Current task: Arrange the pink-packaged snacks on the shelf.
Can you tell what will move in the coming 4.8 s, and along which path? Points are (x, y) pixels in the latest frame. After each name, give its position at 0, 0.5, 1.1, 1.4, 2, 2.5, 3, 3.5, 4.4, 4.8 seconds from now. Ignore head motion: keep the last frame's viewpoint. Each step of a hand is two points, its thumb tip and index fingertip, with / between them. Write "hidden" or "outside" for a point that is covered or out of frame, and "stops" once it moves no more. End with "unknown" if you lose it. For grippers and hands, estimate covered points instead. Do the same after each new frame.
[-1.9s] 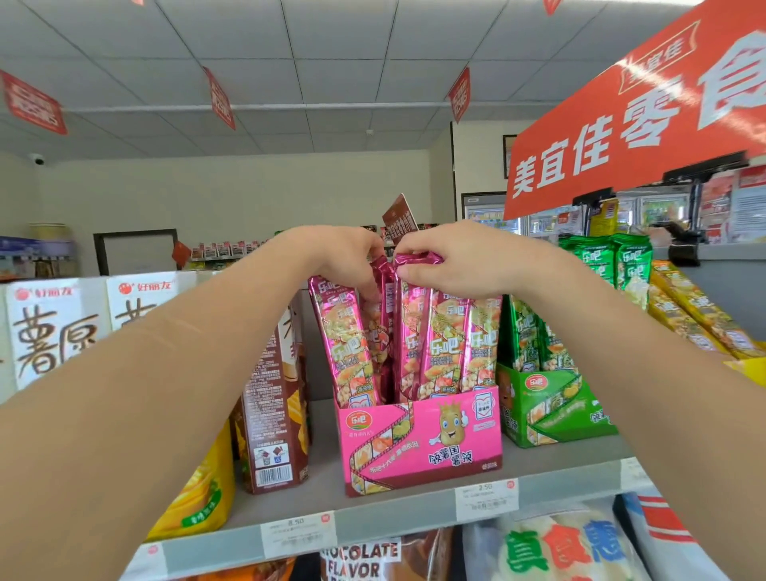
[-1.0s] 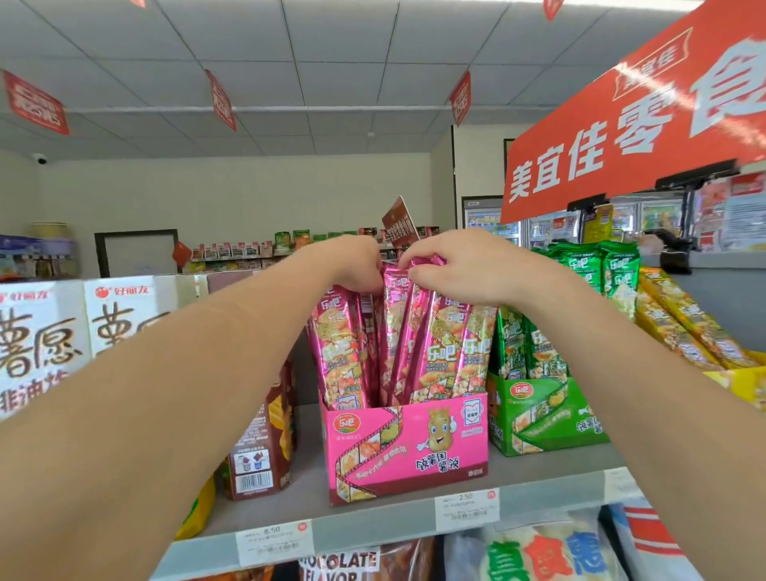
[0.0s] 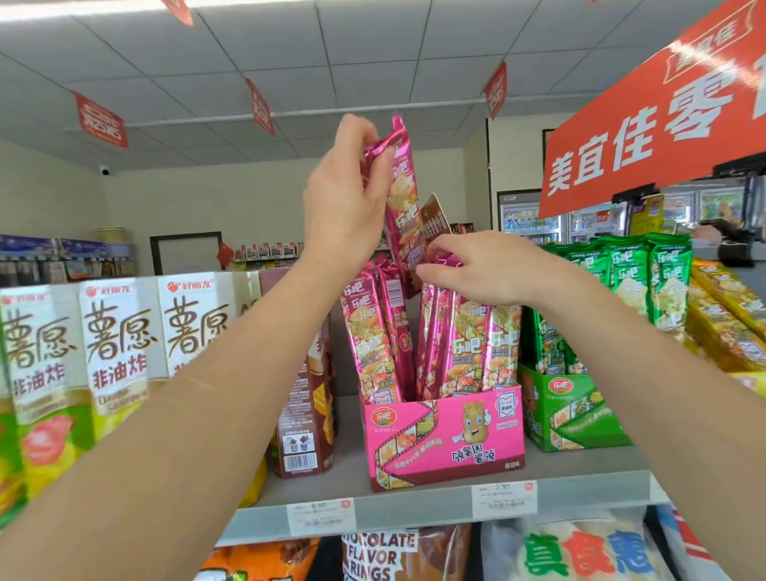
long pink snack packet: (402, 210) (444, 146) (492, 258) (493, 306) (500, 354) (473, 382) (445, 408) (428, 433) (422, 458) (480, 394)
left hand: (388, 145)/(379, 150) (434, 114)/(386, 79) (503, 380)/(464, 325) (518, 477)/(479, 426) (464, 485)/(456, 432) (469, 497)/(462, 473) (440, 392)/(443, 425) (400, 319)/(404, 370) (408, 287)/(400, 317) (393, 298)/(403, 301)
right hand: (413, 265)/(427, 258) (403, 186)/(419, 166) (481, 254)/(472, 223) (492, 293)/(495, 263) (478, 404)/(468, 340) (466, 389)/(441, 369) (451, 416)/(444, 384) (408, 452)/(423, 384) (441, 452)/(392, 465) (499, 409)/(467, 419)

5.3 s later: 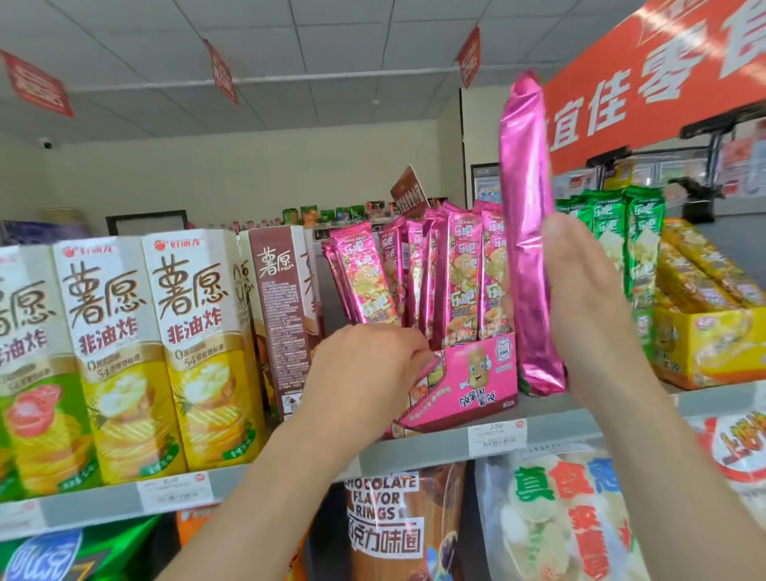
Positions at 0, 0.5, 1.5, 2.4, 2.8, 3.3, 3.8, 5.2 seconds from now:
pink cardboard display box: (455, 381) (465, 381) (424, 385) stops
long pink snack packet: (531, 240) (484, 266) (436, 83) (378, 196) hidden hidden hidden hidden
long pink snack packet: hidden hidden hidden hidden (358, 189) (360, 106) (427, 140) (464, 265)
left hand: (436, 340)/(429, 345) (448, 358)/(440, 368) (369, 221)/(368, 238) (381, 217)/(362, 228) (354, 135)/(344, 160) outside (420, 88)/(375, 43) (398, 128)/(440, 148)
right hand: (541, 219)/(512, 219) (481, 251)/(460, 238) (416, 92)/(441, 69) (381, 219)/(378, 153) (375, 216)/(360, 206) (371, 111)/(356, 135) (417, 163)/(427, 122) (487, 334)/(466, 292)

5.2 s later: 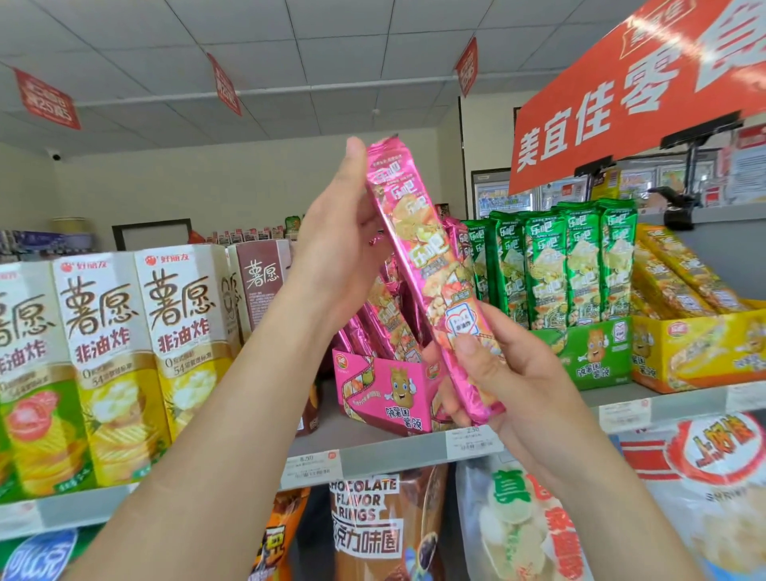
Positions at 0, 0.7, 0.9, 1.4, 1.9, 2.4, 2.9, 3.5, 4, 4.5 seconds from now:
long pink snack packet: (433, 278) (438, 297) (444, 302) (443, 286) (515, 255) (491, 272) (494, 261) (378, 191) (406, 182) (378, 165)
long pink snack packet: hidden hidden hidden hidden hidden hidden (373, 216) (363, 230) (382, 283) (380, 274)
left hand: (370, 151)/(411, 168) (373, 162)/(407, 189) (407, 208)/(394, 201) (409, 196)/(417, 171) (425, 190)/(431, 189) (388, 285)/(389, 274) (348, 139)/(335, 147) (338, 166)/(332, 189) (384, 250)/(367, 248) (370, 131)/(318, 97)
right hand: (451, 343)/(435, 303) (458, 388)/(470, 333) (454, 393)/(502, 330) (468, 385)/(470, 318) (510, 302)/(494, 298) (491, 307)/(465, 314) (485, 296)/(475, 305) (365, 193)/(378, 224) (386, 180)/(395, 214) (369, 181)/(375, 183)

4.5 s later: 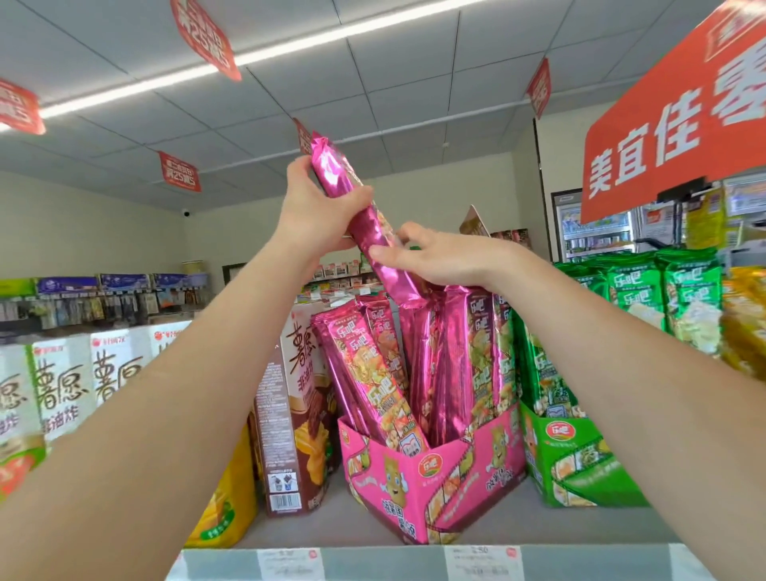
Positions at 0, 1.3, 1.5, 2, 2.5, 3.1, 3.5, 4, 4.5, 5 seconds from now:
pink cardboard display box: (433, 477) (433, 477) (433, 477) (457, 481) (424, 487) (414, 487) stops
long pink snack packet: (371, 230) (412, 351) (412, 351) hidden hidden hidden hidden hidden hidden hidden
long pink snack packet: (376, 381) (376, 381) (376, 381) (376, 381) (386, 375) (456, 368) (381, 544) outside (386, 534) (380, 527)
left hand: (373, 192)/(326, 164) (388, 267)/(369, 294) (359, 337)/(374, 346) (454, 458)/(456, 447) (341, 356)/(331, 309) (371, 397)/(369, 329) (416, 446)/(363, 354) (357, 390)/(394, 379) (408, 490)/(386, 398) (360, 466)/(389, 416)
right hand: (367, 245)/(389, 239) (413, 239)/(418, 227) (448, 349)/(486, 288) (475, 397)/(478, 356) (402, 436)/(427, 394) (490, 406)/(441, 423) outside/(383, 518) unknown

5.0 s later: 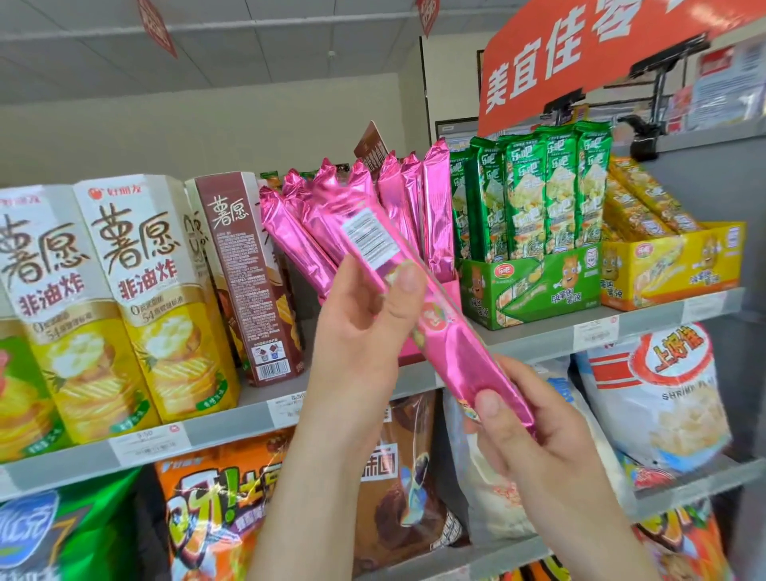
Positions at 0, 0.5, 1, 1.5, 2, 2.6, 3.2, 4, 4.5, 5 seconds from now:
long pink snack packet: (429, 311) (414, 312) (409, 296) (399, 186) (420, 176) (423, 200) (433, 217) hidden hidden hidden
long pink snack packet: hidden hidden hidden (362, 262) (362, 262) (362, 262) (357, 253) (437, 114) (451, 221) (455, 289)
left hand: (419, 257)/(410, 240) (376, 273)/(358, 225) (382, 209)/(348, 199) (356, 76)/(353, 19) (410, 81)/(409, 43) (417, 128)/(429, 97) (349, 217)/(328, 191) (350, 46)/outside (452, 179)/(402, 114) (397, 146)/(390, 166)
right hand: (479, 407)/(462, 355) (467, 429)/(484, 350) (503, 423)/(486, 370) (451, 315)/(471, 272) (440, 291)/(449, 249) (413, 248)/(450, 183) (424, 253)/(446, 184) (405, 181)/(409, 159) (466, 261)/(423, 245) (495, 290)/(434, 289)

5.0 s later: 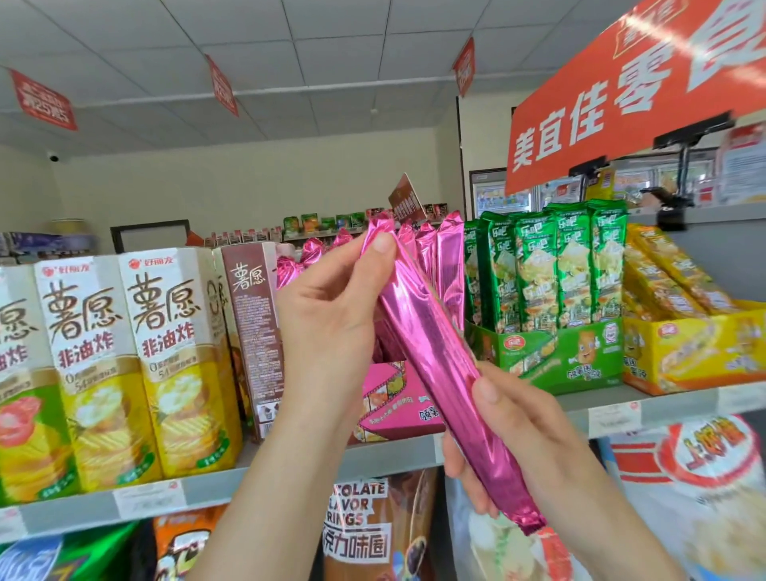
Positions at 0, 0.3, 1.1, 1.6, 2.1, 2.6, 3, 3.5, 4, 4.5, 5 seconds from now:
long pink snack packet: (449, 371) (434, 360) (443, 372) (419, 382) (412, 421) (425, 418) (447, 435) (439, 430) (429, 341) (515, 170) (413, 295)
left hand: (390, 242)/(390, 250) (375, 230)/(394, 247) (367, 240)/(394, 237) (418, 376)/(411, 359) (373, 409)/(401, 393) (526, 484)/(477, 432) (479, 447)/(486, 430) (395, 373)/(352, 324) (411, 283)/(358, 255) (347, 286)/(354, 228) (380, 267)/(375, 224)
right hand: (479, 387)/(424, 374) (487, 416)/(431, 365) (506, 450)/(441, 439) (460, 474)/(469, 410) outside/(489, 501) (519, 532)/(495, 517) outside/(574, 502) outside/(539, 505) (457, 479)/(488, 397) (463, 252)/(477, 234) (428, 338)/(462, 374)

